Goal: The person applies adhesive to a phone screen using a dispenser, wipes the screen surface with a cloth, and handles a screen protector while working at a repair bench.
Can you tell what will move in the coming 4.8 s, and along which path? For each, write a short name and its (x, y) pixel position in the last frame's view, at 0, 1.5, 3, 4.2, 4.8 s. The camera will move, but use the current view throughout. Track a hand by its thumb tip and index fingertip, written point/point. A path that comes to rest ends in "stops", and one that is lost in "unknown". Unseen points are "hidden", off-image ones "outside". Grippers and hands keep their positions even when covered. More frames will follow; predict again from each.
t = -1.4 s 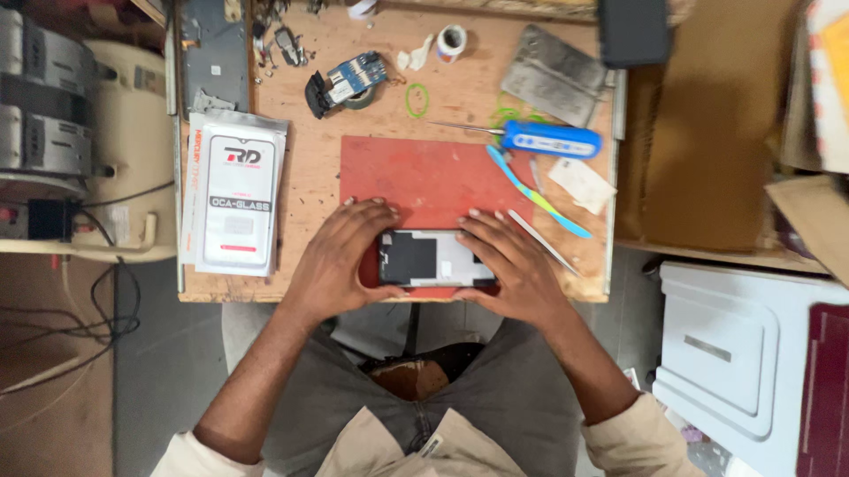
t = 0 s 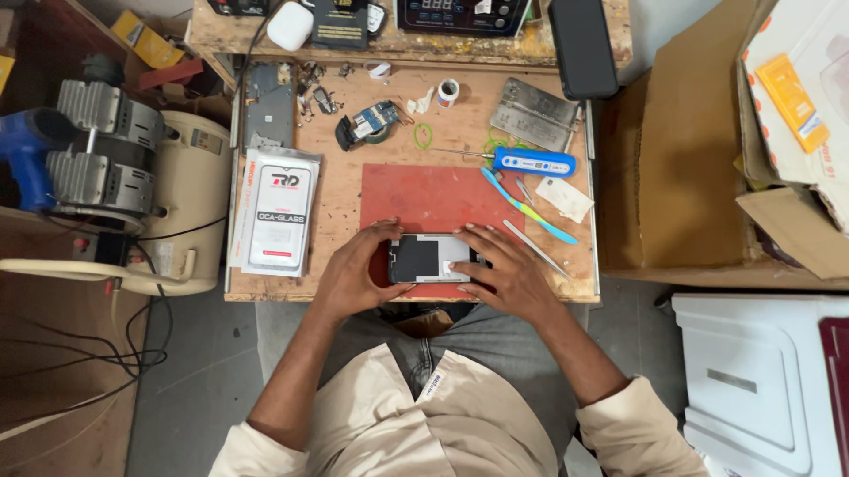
phone chassis frame: (438, 258) (470, 219) (480, 213) (421, 234) (421, 234)
silver RD OCA glass pouch: (281, 213) (281, 213) (281, 213) (407, 293) (384, 307)
left hand: (409, 286)/(397, 234) (433, 294)/(419, 226) (368, 208)/(351, 190) (412, 283)/(399, 274) (416, 268)/(414, 270)
right hand: (463, 290)/(457, 266) (486, 252)/(481, 233) (510, 228)/(503, 213) (433, 259)/(428, 231) (439, 265)/(443, 256)

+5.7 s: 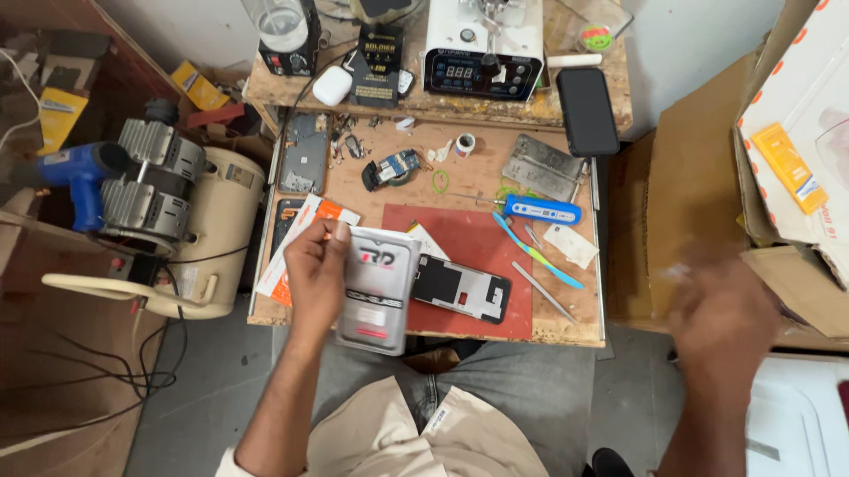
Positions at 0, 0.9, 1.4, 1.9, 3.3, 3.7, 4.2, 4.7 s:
phone chassis frame: (460, 289) (460, 289) (460, 289) (460, 289) (470, 285) (436, 292) (449, 309) (448, 315)
silver RD OCA glass pouch: (375, 290) (466, 283) (460, 295) (485, 244) (479, 170) stops
clear screen glass with black border: hidden hidden hidden (245, 289) (580, 299) (563, 315) (449, 311) (445, 315)
left hand: (343, 227)/(352, 245) (404, 260)/(407, 275) (397, 255)/(408, 261) (182, 261)/(204, 259) (434, 309)/(440, 244) (427, 308)/(426, 234) (405, 329)/(423, 251) (400, 335)/(429, 256)
right hand: (688, 289)/(685, 268) (498, 332)/(499, 319) (487, 348)/(493, 334) (548, 280)/(536, 270) (620, 323)/(573, 280) (572, 330)/(564, 273) (454, 355)/(454, 309) (449, 368)/(448, 317)

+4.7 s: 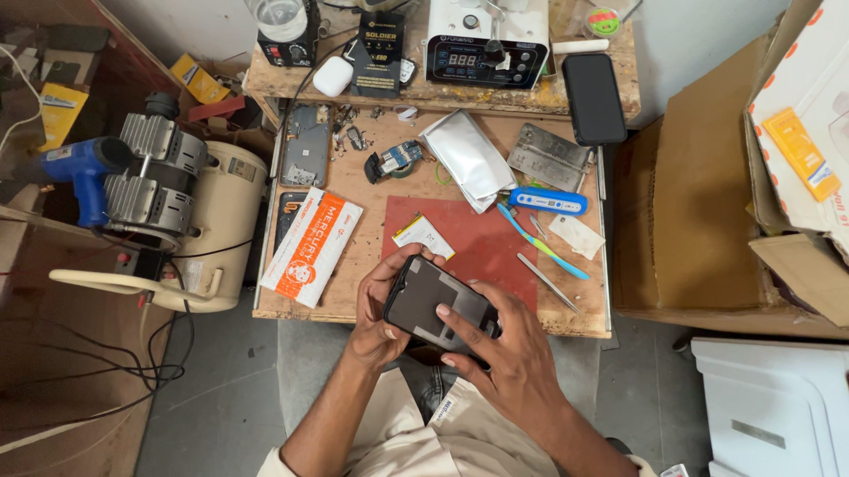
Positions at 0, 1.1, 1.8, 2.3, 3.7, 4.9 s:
phone chassis frame: (442, 307) (440, 313) (441, 315) (457, 276) (444, 261) (425, 270)
clear screen glass with black border: (439, 307) (436, 313) (438, 315) (452, 278) (446, 261) (425, 271)
left hand: (392, 330)/(421, 248) (392, 338)/(425, 258) (385, 335)/(409, 252) (396, 267)/(390, 239) (399, 265)/(384, 234) (428, 303)/(397, 216)
right hand: (444, 361)/(442, 309) (440, 371)/(436, 313) (472, 331)/(476, 276) (500, 291)/(507, 250) (511, 269)/(506, 262) (473, 301)/(472, 275)

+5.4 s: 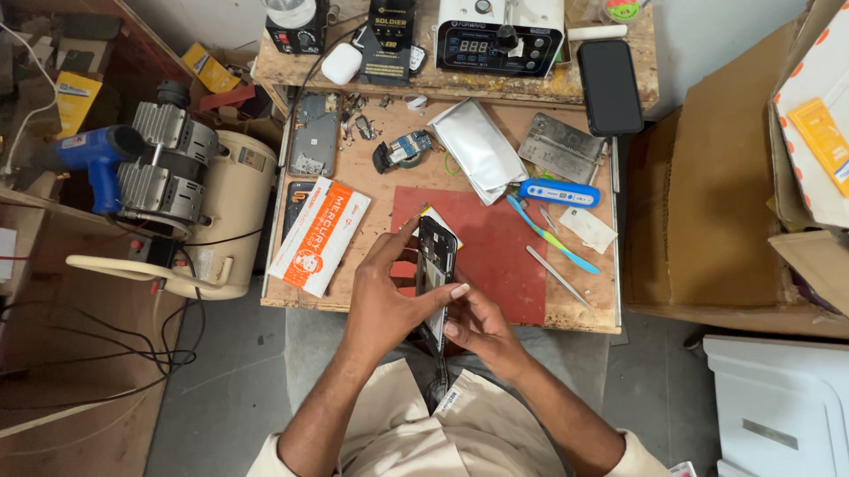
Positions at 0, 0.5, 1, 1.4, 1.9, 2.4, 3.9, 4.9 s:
phone chassis frame: (435, 278) (438, 281) (317, 263) (311, 227) (327, 225) (300, 225) stops
white phone battery with yellow edges: (435, 219) (435, 219) (435, 219) (435, 219) (435, 219) (435, 219) (435, 219) (415, 233)
silver RD OCA glass pouch: (478, 150) (478, 150) (478, 150) (478, 150) (478, 150) (478, 150) (342, 270) (312, 234)
clear screen glass with black border: (442, 285) (452, 291) (518, 276) (509, 288) (504, 285) (430, 294) (352, 263) (321, 229)
left hand: (460, 289)/(418, 214) (462, 286)/(412, 229) (315, 235)/(322, 224) (323, 205)/(315, 190) (324, 204)/(302, 187) (424, 285)/(427, 285) (344, 257)/(299, 218) (336, 228)/(292, 197)
right hand: (446, 325)/(438, 286) (456, 316)/(436, 300) (507, 286)/(512, 266) (500, 293)/(509, 271) (501, 290)/(506, 275) (455, 286)/(450, 277) (363, 302)/(370, 259) (432, 243)/(450, 222)

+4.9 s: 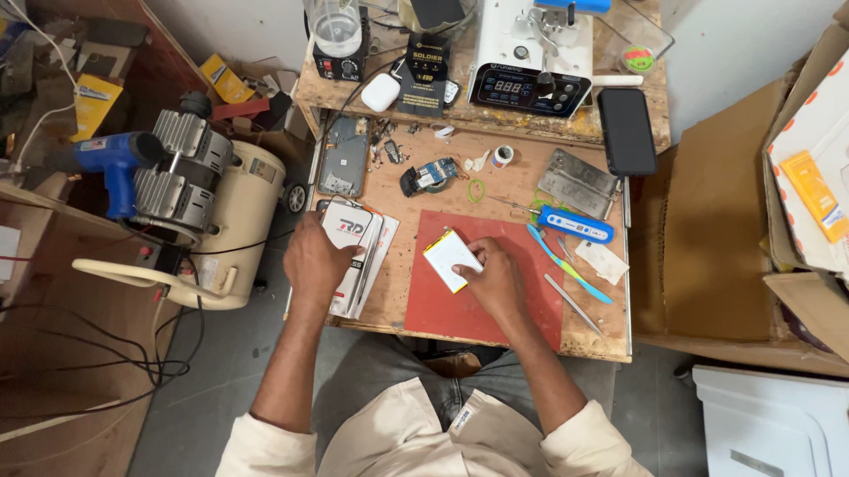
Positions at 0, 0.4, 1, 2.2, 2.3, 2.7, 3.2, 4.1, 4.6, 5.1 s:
white phone battery with yellow edges: (451, 260) (445, 254) (385, 254) hidden hidden hidden hidden hidden hidden hidden
silver RD OCA glass pouch: (345, 256) (341, 254) (325, 272) (316, 268) (321, 266) (342, 243) stops
clear screen glass with black border: (348, 249) (344, 248) (326, 263) (317, 257) (321, 257) (344, 239) stops
black phone display panel: (436, 12) (436, 12) (436, 12) (436, 12) (436, 12) (436, 12) (436, 12) outside (463, 65) (533, 257)
left hand: (362, 248)/(320, 216) (360, 246)/(320, 223) (340, 250)/(323, 240) (331, 249)/(316, 234) (335, 247)/(314, 231) (347, 245)/(308, 195) (353, 252)/(305, 209) (268, 316)/(235, 276) (351, 283)/(332, 240) (527, 290)/(567, 257)
right hand: (455, 268)/(473, 247) (452, 260)/(457, 249) (390, 266)/(394, 246) (361, 258)/(374, 201) (373, 253)/(385, 203) (446, 272)/(453, 235) (470, 247)/(469, 217) (423, 0)/outside (520, 134)/(475, 102) (547, 313)/(542, 266)

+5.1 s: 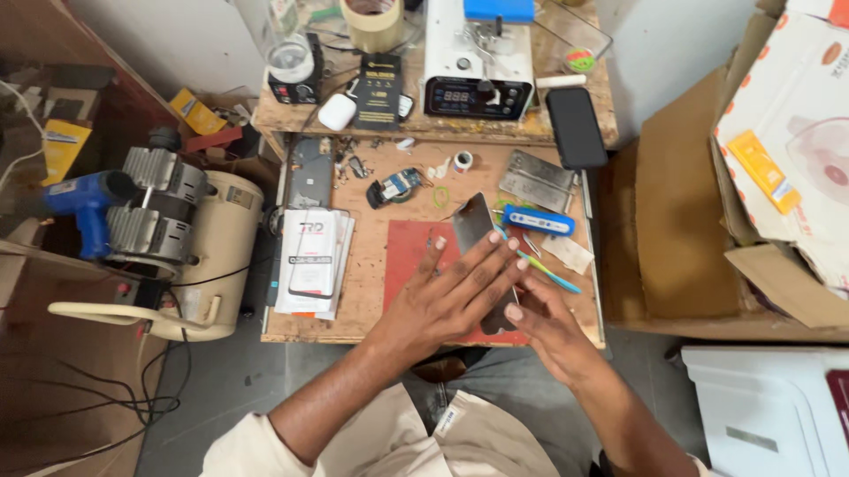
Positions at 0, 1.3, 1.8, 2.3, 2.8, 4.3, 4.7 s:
black phone display panel: (484, 258) (247, 331) (298, 317) (424, 337) (439, 385) (478, 329) (458, 319)
left hand: (488, 290)/(520, 256) (336, 332)/(218, 263) (334, 347)/(280, 269) (406, 349)/(439, 307) (431, 367)/(464, 365) (473, 366)/(478, 370) (478, 353)/(476, 344)
right hand: (514, 311)/(509, 267) (423, 403)/(410, 357) (508, 323)/(502, 293) (522, 315)/(532, 265) (472, 369)/(446, 333) (519, 347)/(539, 275) (508, 364)/(507, 359)

